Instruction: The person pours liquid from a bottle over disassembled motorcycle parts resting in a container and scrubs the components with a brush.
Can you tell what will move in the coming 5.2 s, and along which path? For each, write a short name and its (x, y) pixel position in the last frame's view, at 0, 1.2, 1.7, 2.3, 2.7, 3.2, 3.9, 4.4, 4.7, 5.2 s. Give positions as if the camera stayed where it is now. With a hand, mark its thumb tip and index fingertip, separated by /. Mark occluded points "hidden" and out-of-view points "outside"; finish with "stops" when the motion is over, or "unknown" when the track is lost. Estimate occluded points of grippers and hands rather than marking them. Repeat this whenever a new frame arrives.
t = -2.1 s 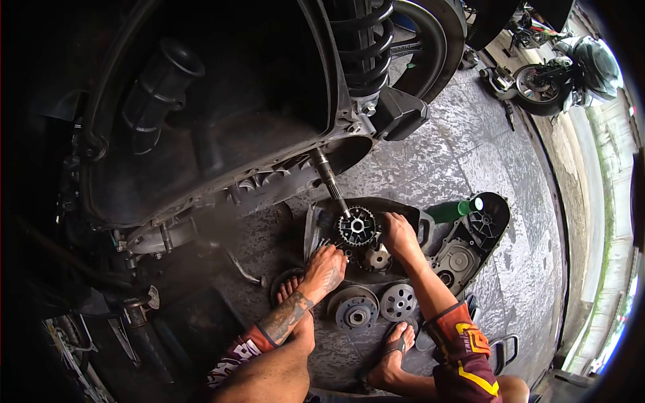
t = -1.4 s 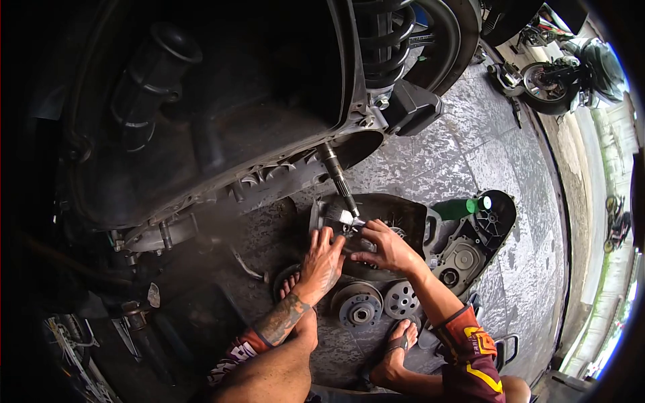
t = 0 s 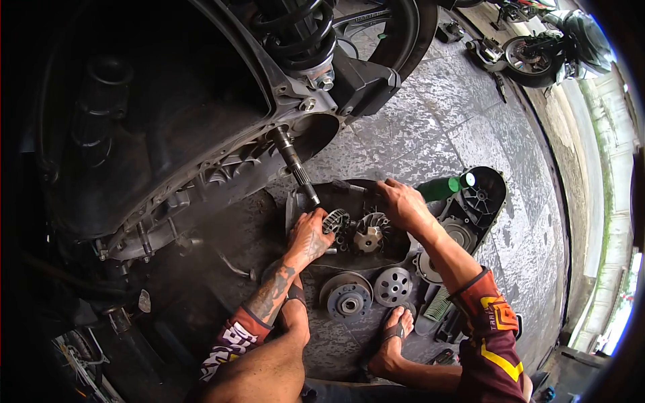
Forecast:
round toothed metal variator pulley: (336, 222) (333, 215) (330, 217) (326, 221) (330, 215) (323, 217) (322, 224) (322, 231) stops
brown-handled paintbrush: hidden (370, 218) (354, 218) (361, 221) (359, 223) (360, 227) (356, 219) (361, 225) (365, 229) (360, 229)
left hand: (329, 230)/(322, 214) (325, 200)/(321, 206) (326, 204)/(320, 208) (324, 210)/(316, 209) (322, 214)/(315, 199) (330, 215)/(323, 209) (322, 212)/(322, 207) (313, 212)/(318, 204) (315, 212)/(322, 205) (317, 212)/(323, 207)
right hand: (380, 203)/(381, 188) (360, 222)/(365, 218) (350, 220)/(352, 217) (355, 217)/(360, 216) (345, 226)/(347, 225) (352, 226)/(354, 226) (351, 217)/(354, 217) (353, 228)/(355, 226) stops

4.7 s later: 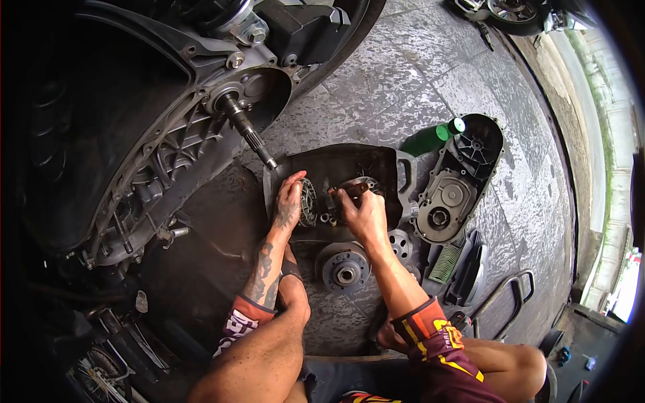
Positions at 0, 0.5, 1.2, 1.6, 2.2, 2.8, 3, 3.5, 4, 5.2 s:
brown-handled paintbrush: (349, 191) (343, 192) (339, 195) (342, 191) (346, 195) (361, 184) (409, 175) (340, 192) (353, 190) (363, 163)
left hand: (296, 181)/(303, 172) (298, 180)/(305, 174) (299, 183)/(303, 176) (299, 180)/(302, 174) (299, 183)/(300, 177) (303, 206)/(298, 170) (303, 205)/(301, 174) (308, 192)/(297, 174) (316, 221)/(330, 177) (319, 221)/(312, 192)
right hand: (341, 192)/(342, 190) (337, 188)/(338, 186) (332, 196)/(330, 189) (331, 193)/(333, 187) (336, 192)/(338, 190) (358, 182)/(359, 176) (395, 170)/(396, 166) (334, 197)/(335, 189) (350, 188)/(352, 182) (349, 167)/(353, 161)

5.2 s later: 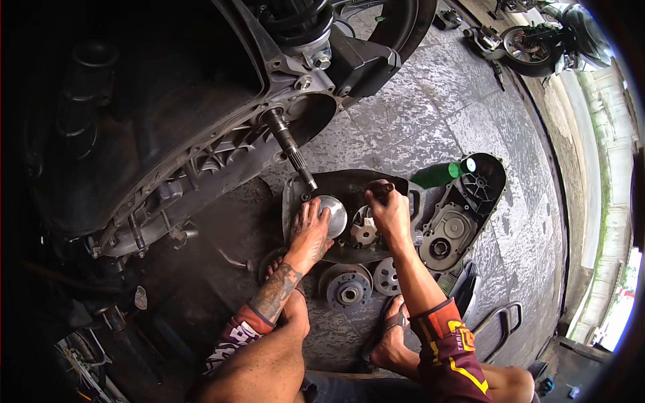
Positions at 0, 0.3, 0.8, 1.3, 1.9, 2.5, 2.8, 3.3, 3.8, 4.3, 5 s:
round toothed metal variator pulley: (331, 217) (330, 210) (322, 209) (322, 206) (324, 206) (323, 203) (323, 212) stops
brown-handled paintbrush: (381, 191) (376, 197) (374, 194) (366, 208) (367, 208) (356, 209) (356, 212) (351, 216) (352, 225) (353, 224) (364, 218)
left hand: (330, 241)/(327, 212) (327, 221)/(317, 213) (313, 218)/(316, 211) (312, 221)/(315, 214) (313, 221)/(317, 216) (314, 215)/(321, 184) (328, 207)/(311, 186) (314, 210)/(316, 189) (327, 212)/(318, 202) (320, 211)/(315, 201) (311, 217)/(316, 187)
right hand: (368, 193)/(371, 188) (364, 199)/(367, 195) (367, 192)/(368, 190) (360, 206)/(359, 205) (357, 204)/(359, 199) (346, 211)/(347, 206) (352, 212)/(354, 206) (342, 219)/(342, 213) (342, 224)/(344, 220) (342, 226)/(342, 222) (355, 214)/(356, 212)

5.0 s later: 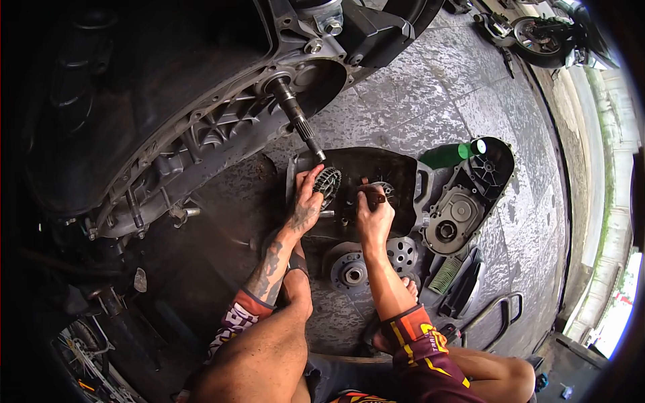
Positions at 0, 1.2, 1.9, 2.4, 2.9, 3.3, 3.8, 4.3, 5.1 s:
brown-handled paintbrush: (371, 196) (355, 202) (368, 200) (374, 197) (375, 190) (371, 193) (357, 204) (371, 201) (360, 204)
left hand: (316, 195)/(322, 163) (315, 173)/(327, 163) (326, 181)/(335, 167) (320, 177)/(328, 166) (317, 176)/(326, 167) (317, 176)/(327, 169) (321, 174)/(329, 172) (326, 177)/(331, 173) (327, 177)/(330, 171)
right hand: (361, 192)/(363, 190) (352, 197)/(353, 191) (366, 196)/(366, 190) (372, 190)/(370, 188) (375, 186)/(375, 185) (368, 191)/(366, 189) (351, 201)/(352, 194) (360, 199)/(360, 194) (351, 204)/(351, 201)

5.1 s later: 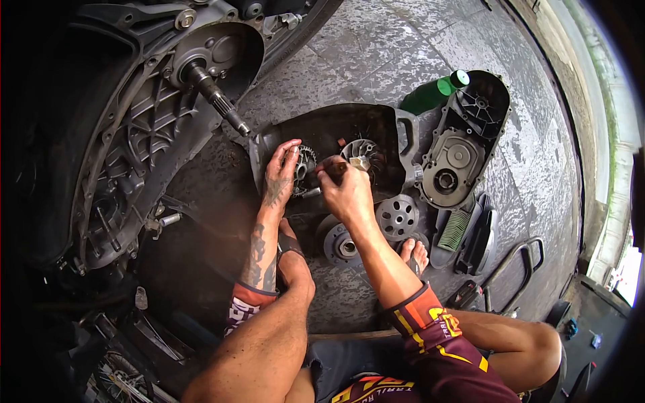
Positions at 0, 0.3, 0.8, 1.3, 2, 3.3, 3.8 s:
round toothed metal variator pulley: (303, 170) (305, 166) (298, 151) (292, 157) (300, 165) stops
brown-handled paintbrush: (334, 169) (346, 156) (339, 161) (344, 156) (342, 169) (322, 166) (341, 148)
left hand: (295, 148)/(299, 141) (298, 149)/(301, 141) (295, 156)/(290, 138) (297, 150)/(289, 140) (292, 147)/(295, 141) (285, 140)/(297, 136) (282, 139)/(296, 134)
right hand: (324, 171)/(324, 169) (335, 159)/(338, 156) (328, 165)/(332, 160) (325, 158)/(325, 153) (333, 164)/(331, 159) (307, 167)/(306, 161) (324, 144)/(322, 138)

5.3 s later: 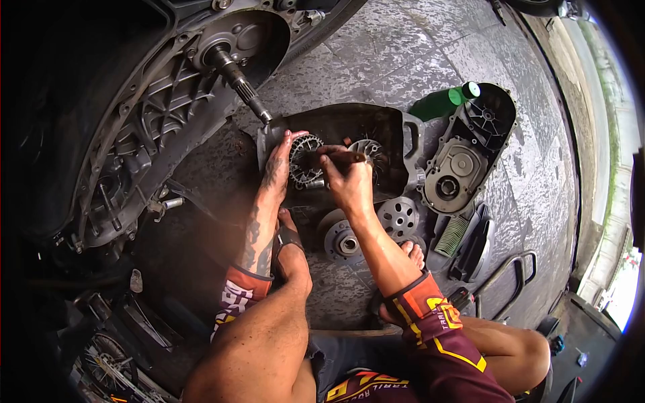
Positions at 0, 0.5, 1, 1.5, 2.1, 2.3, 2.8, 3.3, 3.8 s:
brown-handled paintbrush: (338, 157) (349, 156) (334, 186) stops
green plastic bottle: (440, 103) (440, 103) (440, 103) (441, 102) (428, 177) (410, 171) (387, 161) (372, 151) (390, 142)
left hand: (287, 132)/(306, 134) (300, 138)/(309, 137) (316, 156)/(311, 143) (328, 166)/(316, 157) (293, 138)/(300, 136) (290, 141)/(298, 139) (298, 157)/(292, 137) (371, 172)/(355, 132) (305, 151)/(290, 127)
right hand: (325, 157)/(323, 151) (336, 153)/(336, 148) (428, 151)/(443, 129) (422, 110)/(440, 101) (453, 201)/(463, 171) (438, 191)/(451, 169) (416, 182)/(424, 154) (393, 185)/(389, 109) (371, 155)/(388, 124)

